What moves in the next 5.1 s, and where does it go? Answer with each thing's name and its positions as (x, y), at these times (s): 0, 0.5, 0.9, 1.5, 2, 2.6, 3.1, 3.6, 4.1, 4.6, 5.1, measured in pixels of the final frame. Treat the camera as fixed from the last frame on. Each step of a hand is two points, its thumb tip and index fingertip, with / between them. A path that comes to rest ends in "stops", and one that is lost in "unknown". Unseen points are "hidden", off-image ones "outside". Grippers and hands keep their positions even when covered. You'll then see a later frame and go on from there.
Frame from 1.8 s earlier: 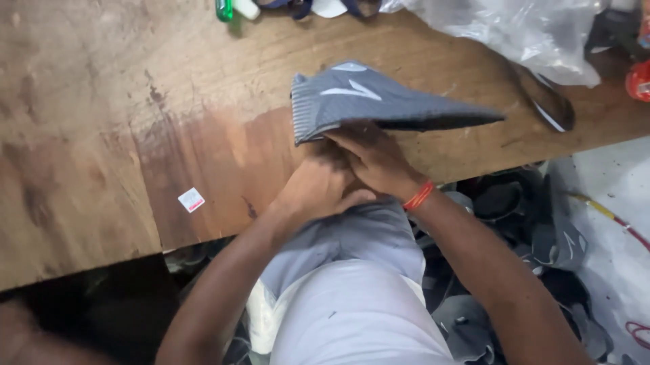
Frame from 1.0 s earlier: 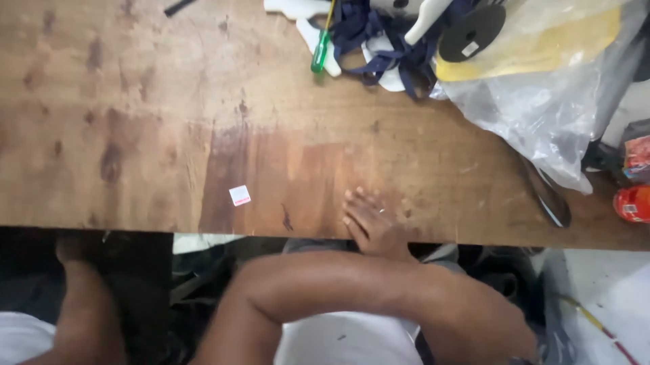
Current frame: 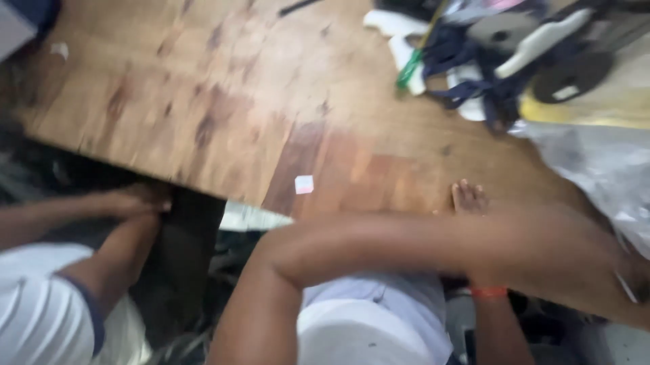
left hand: (433, 179)/(433, 162) (411, 189)/(408, 166) (411, 187)/(409, 164) (409, 187)/(408, 165) (412, 188)/(410, 165) (411, 187)/(410, 164) (411, 186)/(412, 162) (413, 187)/(412, 163) (422, 203)/(413, 161) (409, 197)/(402, 181) (397, 200)/(402, 180)
right hand: (435, 215)/(456, 186) (447, 194)/(467, 171) (453, 192)/(470, 173) (455, 194)/(469, 175) (459, 195)/(474, 175) (458, 192)/(483, 170) (530, 200)/(526, 191) (510, 197)/(507, 191) (471, 191)/(471, 186) (418, 167)/(410, 159) (369, 183)/(371, 168)

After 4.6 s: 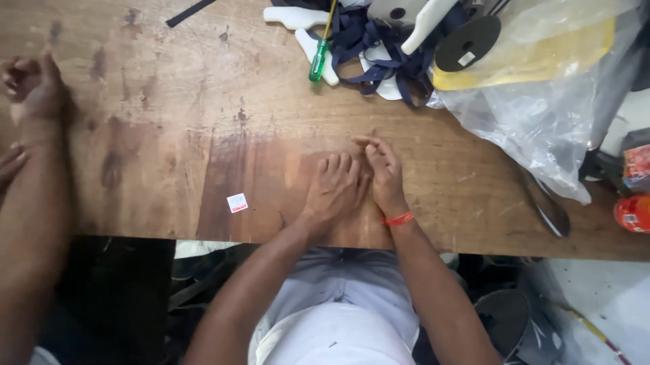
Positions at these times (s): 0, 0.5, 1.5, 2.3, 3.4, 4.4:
right hand: (369, 148)/(360, 140) (322, 173)/(322, 157) (330, 162)/(326, 164) (324, 166)/(328, 164) (329, 159)/(325, 167) (330, 166)/(324, 165)

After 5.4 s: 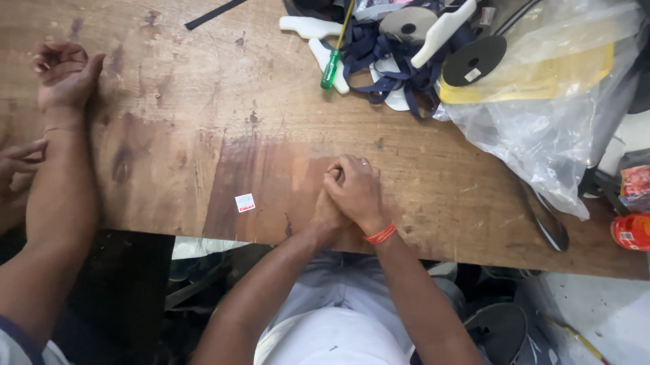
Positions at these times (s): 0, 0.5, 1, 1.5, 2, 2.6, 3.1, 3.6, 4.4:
left hand: (363, 195)/(364, 170) (364, 195)/(363, 171) (361, 190)/(360, 172) (363, 182)/(367, 156) (366, 185)/(370, 167) (368, 192)/(369, 161) (364, 195)/(367, 171) (367, 198)/(367, 179) (370, 200)/(372, 183)
right hand: (328, 176)/(335, 170) (325, 180)/(335, 174) (344, 161)/(335, 168) (376, 161)/(363, 150) (378, 175)/(369, 154) (357, 186)/(368, 156) (355, 172)/(350, 159) (360, 162)/(355, 168) (369, 161)/(358, 167)

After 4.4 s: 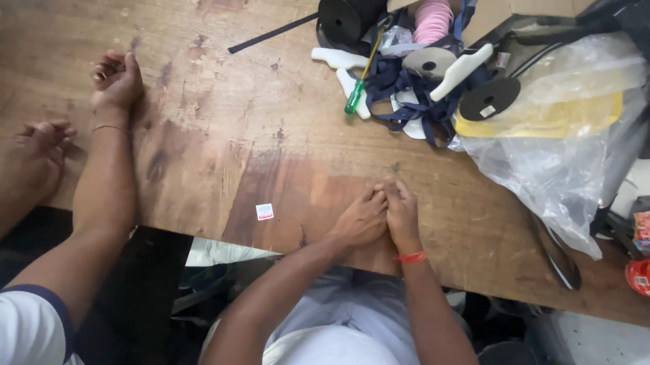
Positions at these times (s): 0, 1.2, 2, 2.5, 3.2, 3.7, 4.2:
left hand: (383, 222)/(386, 207) (412, 210)/(404, 175) (408, 211)/(402, 176) (411, 215)/(407, 181) (409, 209)/(404, 179) stops

